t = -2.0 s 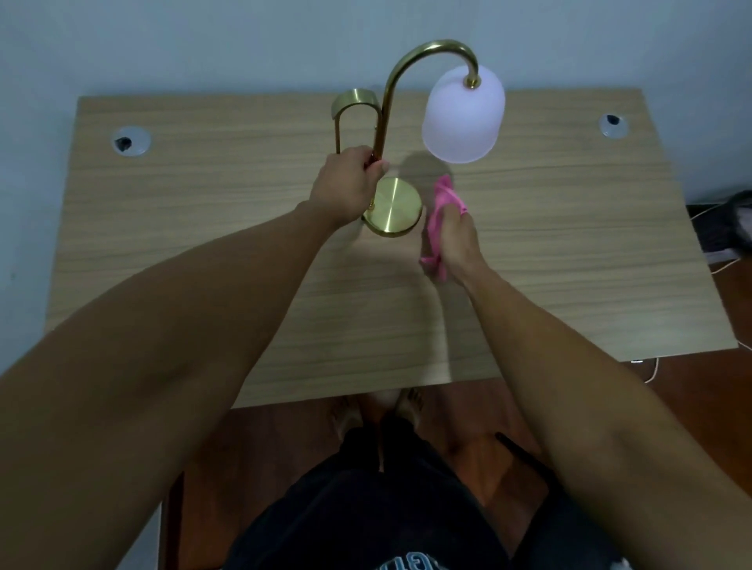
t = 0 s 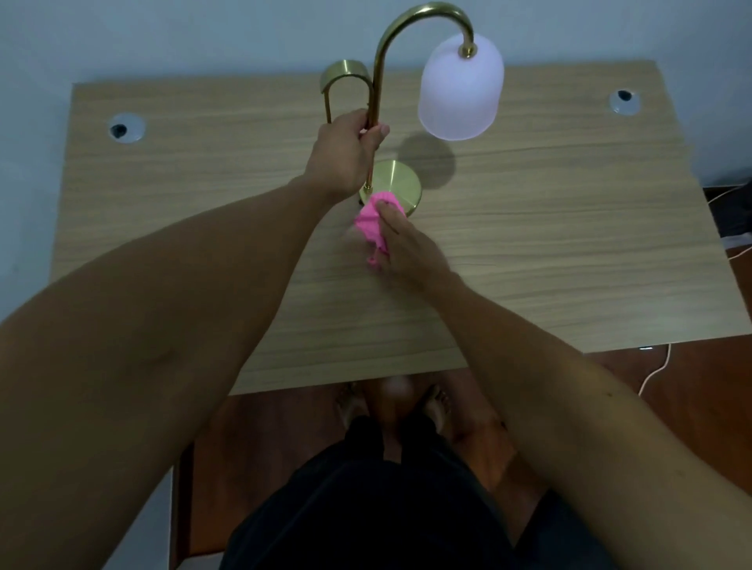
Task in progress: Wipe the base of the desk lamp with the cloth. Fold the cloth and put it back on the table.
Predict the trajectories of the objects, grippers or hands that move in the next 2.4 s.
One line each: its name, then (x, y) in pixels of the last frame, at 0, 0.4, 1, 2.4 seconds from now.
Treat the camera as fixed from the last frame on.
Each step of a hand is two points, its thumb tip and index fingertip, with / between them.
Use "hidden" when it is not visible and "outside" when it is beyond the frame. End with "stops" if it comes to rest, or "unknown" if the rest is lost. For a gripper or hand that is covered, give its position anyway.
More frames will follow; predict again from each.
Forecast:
pink cloth: (376, 221) (409, 212) (418, 217) (575, 251)
left hand: (383, 122)/(378, 140) (382, 122)/(378, 140) (383, 126)/(377, 140) (539, 220)/(543, 224)
right hand: (381, 224)/(375, 201) (389, 220)/(396, 206) (448, 204)/(425, 214) (611, 225)/(593, 224)

